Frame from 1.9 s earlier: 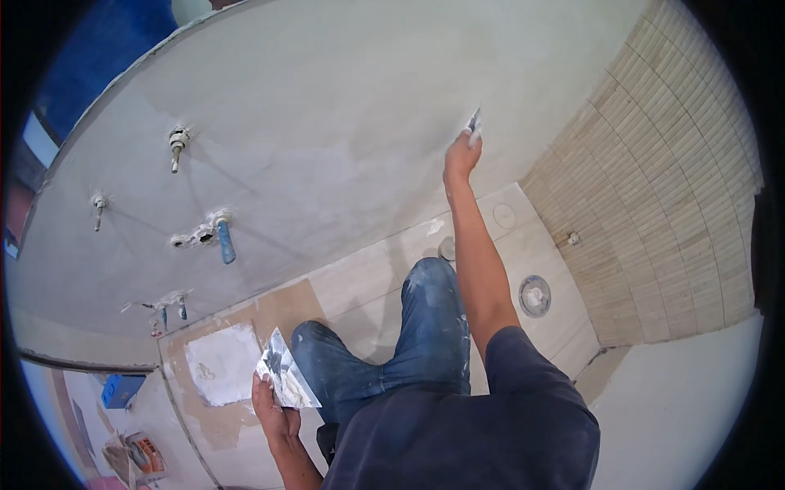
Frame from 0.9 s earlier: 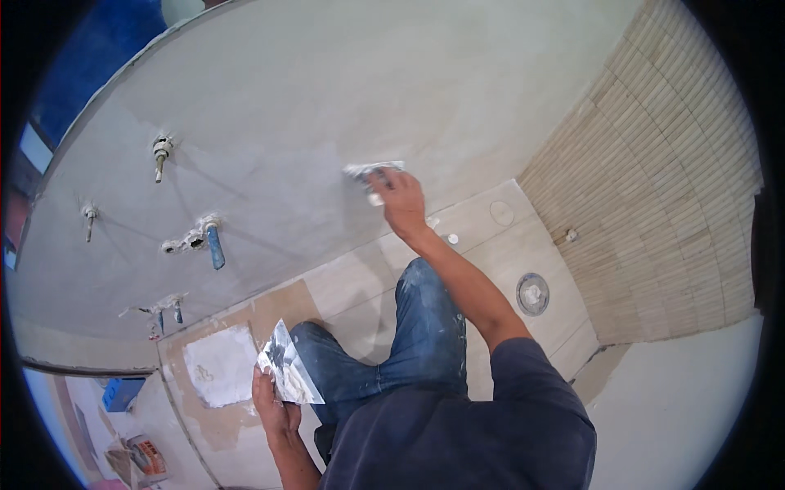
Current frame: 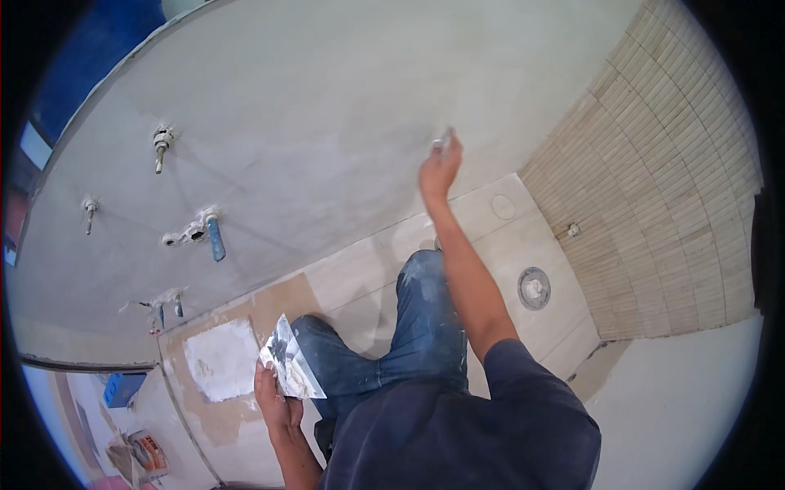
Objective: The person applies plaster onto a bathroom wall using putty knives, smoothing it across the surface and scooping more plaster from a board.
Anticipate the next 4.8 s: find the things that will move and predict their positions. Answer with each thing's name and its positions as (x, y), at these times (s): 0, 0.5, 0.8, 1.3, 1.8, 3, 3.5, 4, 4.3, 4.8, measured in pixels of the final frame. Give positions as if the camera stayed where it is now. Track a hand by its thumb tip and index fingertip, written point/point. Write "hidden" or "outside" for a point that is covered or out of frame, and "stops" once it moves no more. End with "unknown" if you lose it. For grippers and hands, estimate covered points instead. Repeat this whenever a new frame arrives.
wide steel putty knife: (290, 363) (294, 357) (286, 364) (311, 310) (321, 306) (313, 310) (303, 333) (301, 337) (286, 348) (280, 360)
wide steel putty knife: (443, 142) (372, 185) (442, 150) (379, 222) (373, 288) (363, 324) (352, 313) (347, 342) (397, 244) (442, 158)
left hand: (268, 364)/(270, 346) (271, 356)/(275, 337) (266, 361)/(271, 343) (290, 317)/(293, 300) (291, 312)/(296, 296) (290, 315)/(295, 304) (274, 329)/(284, 319) (278, 333)/(285, 323) (263, 349)/(267, 330) (265, 360)/(268, 342)
right hand: (432, 145)/(442, 123) (377, 189)/(381, 165) (432, 151)/(447, 144) (383, 233)/(381, 229) (401, 299)/(367, 288) (360, 332)/(340, 319) (386, 317)/(348, 328) (381, 334)/(349, 352) (405, 250)/(396, 239) (443, 165)/(446, 153)

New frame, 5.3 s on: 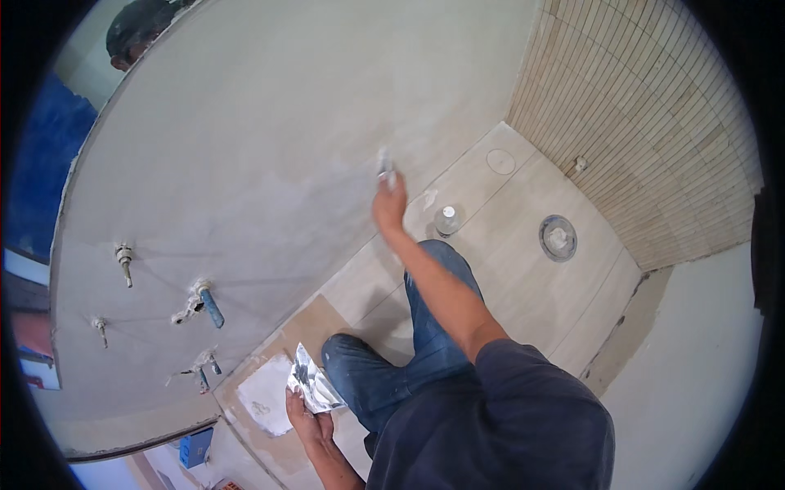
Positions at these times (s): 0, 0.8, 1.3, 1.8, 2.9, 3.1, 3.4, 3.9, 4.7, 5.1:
wide steel putty knife: (312, 382) (309, 389) (309, 387) (304, 389) (306, 394) (304, 393) (306, 394) (303, 393) stops
wide steel putty knife: (385, 168) (396, 151) (393, 182) (317, 175) (403, 129) (309, 174) (413, 150) (341, 207) (366, 204) (289, 212)
left hand: (297, 388)/(298, 371) (293, 393)/(294, 376) (290, 395)/(291, 379) (288, 395)/(287, 379) (289, 399)/(290, 383) (288, 398)/(288, 381) (288, 398)/(290, 381) (288, 398)/(287, 382) stops
right hand: (385, 170)/(391, 160) (386, 164)/(396, 146) (386, 176)/(384, 173) (321, 180)/(328, 166) (397, 128)/(406, 119) (319, 185)/(325, 156) (406, 149)/(411, 140) (340, 205)/(345, 183) (364, 201)/(370, 193) (297, 217)/(310, 197)

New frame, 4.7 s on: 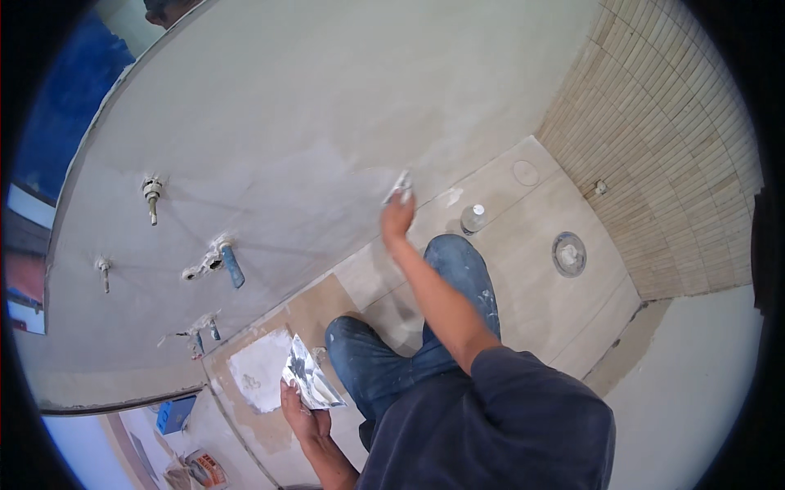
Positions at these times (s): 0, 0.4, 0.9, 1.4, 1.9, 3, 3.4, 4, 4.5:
wide steel putty knife: (309, 376) (307, 375) (307, 378) (305, 384) (304, 386) (303, 385) (301, 390) (300, 392) (311, 389)
wide steel putty knife: (400, 189) (326, 182) (302, 201) (367, 165) (366, 167) (308, 198) (285, 216) (288, 162) (280, 176)
left hand: (294, 379)/(294, 361) (290, 377)/(292, 359) (289, 379)/(290, 362) (289, 387)/(288, 369) (287, 391)/(286, 372) (288, 388)/(286, 369) (287, 395)/(285, 376) (284, 398)/(282, 377) (290, 393)/(290, 373)
right hand: (399, 185)/(404, 179) (334, 189)/(350, 171) (304, 213)/(315, 188) (364, 154)/(364, 156) (350, 172)/(364, 145) (316, 202)/(323, 171) (294, 229)/(298, 200) (274, 180)/(299, 154) (295, 191)/(268, 173)

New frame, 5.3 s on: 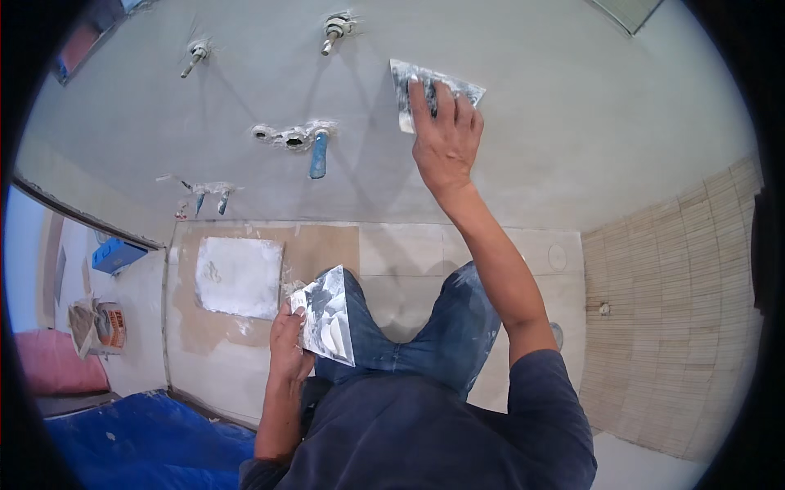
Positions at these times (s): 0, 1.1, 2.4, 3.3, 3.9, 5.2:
wide steel putty knife: (326, 316) (381, 258) (288, 303) (283, 309) stops
wide steel putty knife: (432, 92) (443, 264) (423, 142) (410, 63) (401, 165) (422, 192)
left hand: (298, 307)/(307, 289) (353, 256)/(359, 239) (262, 310)/(262, 297) (260, 313)/(258, 297) (258, 316)/(257, 301) (264, 318)/(263, 301)
right hand: (429, 117)/(418, 85) (462, 282)/(439, 266) (439, 164)/(429, 135) (403, 95)/(379, 62) (399, 181)/(380, 163) (423, 207)/(410, 189)

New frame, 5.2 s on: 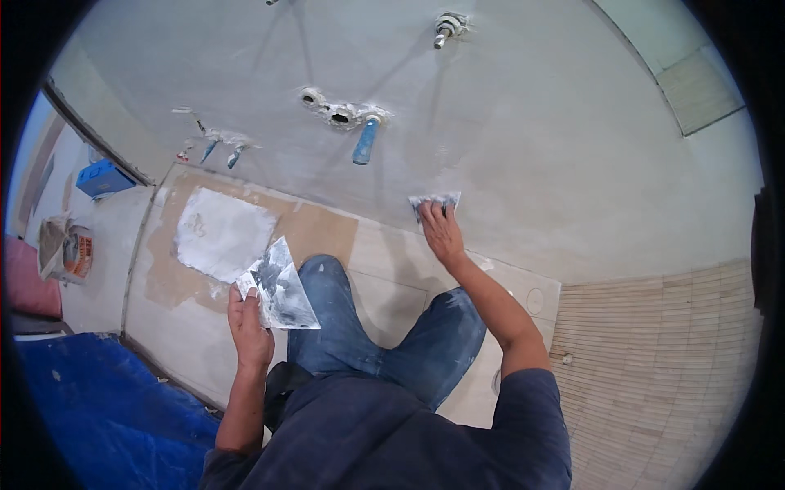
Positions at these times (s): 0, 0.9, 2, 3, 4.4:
wide steel putty knife: (280, 288) (274, 294) (286, 294) (289, 296) (403, 255)
wide steel putty knife: (434, 205) (428, 172) (478, 139) (488, 177) (439, 309)
left hand: (253, 288)/(256, 270) (247, 293)/(248, 274) (261, 291)/(263, 274) (262, 292)/(266, 276) (385, 251)/(393, 241)
right hand: (431, 219)/(423, 199) (427, 190)/(415, 166) (475, 159)/(472, 126) (488, 196)/(482, 168) (440, 317)/(435, 306)

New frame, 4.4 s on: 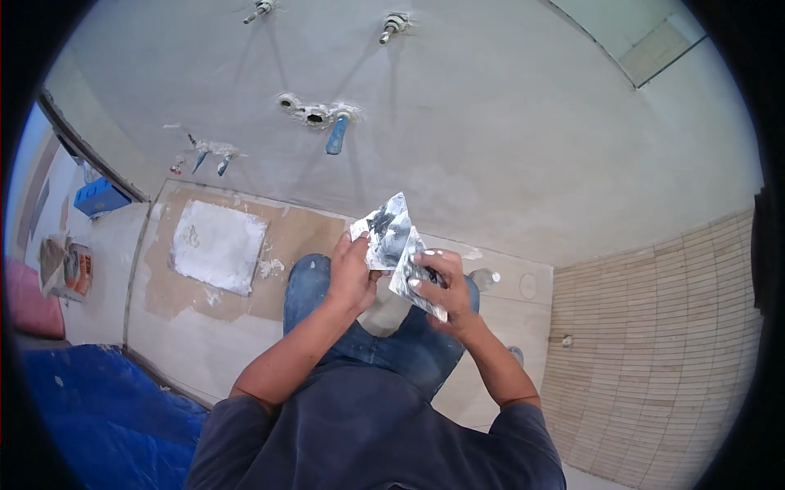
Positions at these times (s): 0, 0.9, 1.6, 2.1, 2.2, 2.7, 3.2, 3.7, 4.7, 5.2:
wide steel putty knife: (384, 233) (312, 172) (293, 246) (283, 253) (279, 254) (292, 254) (284, 256) (293, 256) (295, 255) (288, 264)
wide steel putty knife: (418, 276) (509, 98) (510, 64) (428, 175) (427, 186) (472, 54) (413, 176) (502, 54) (516, 69) (495, 90)
left hand: (367, 230)/(374, 221) (277, 180)/(279, 164) (267, 250)/(268, 236) (258, 258)/(256, 242) (255, 260)/(253, 245) (265, 256)/(264, 241) (259, 263)/(256, 247) (267, 257)/(268, 243) (269, 254)/(269, 240) (261, 264)/(258, 250)
right hand: (421, 286)/(413, 270) (515, 124)/(499, 90) (501, 91)/(495, 57) (427, 188)/(414, 170) (428, 200)/(417, 183) (464, 80)/(459, 47) (412, 191)/(403, 172) (501, 80)/(489, 45) (516, 94)/(509, 58) (494, 110)/(489, 77)

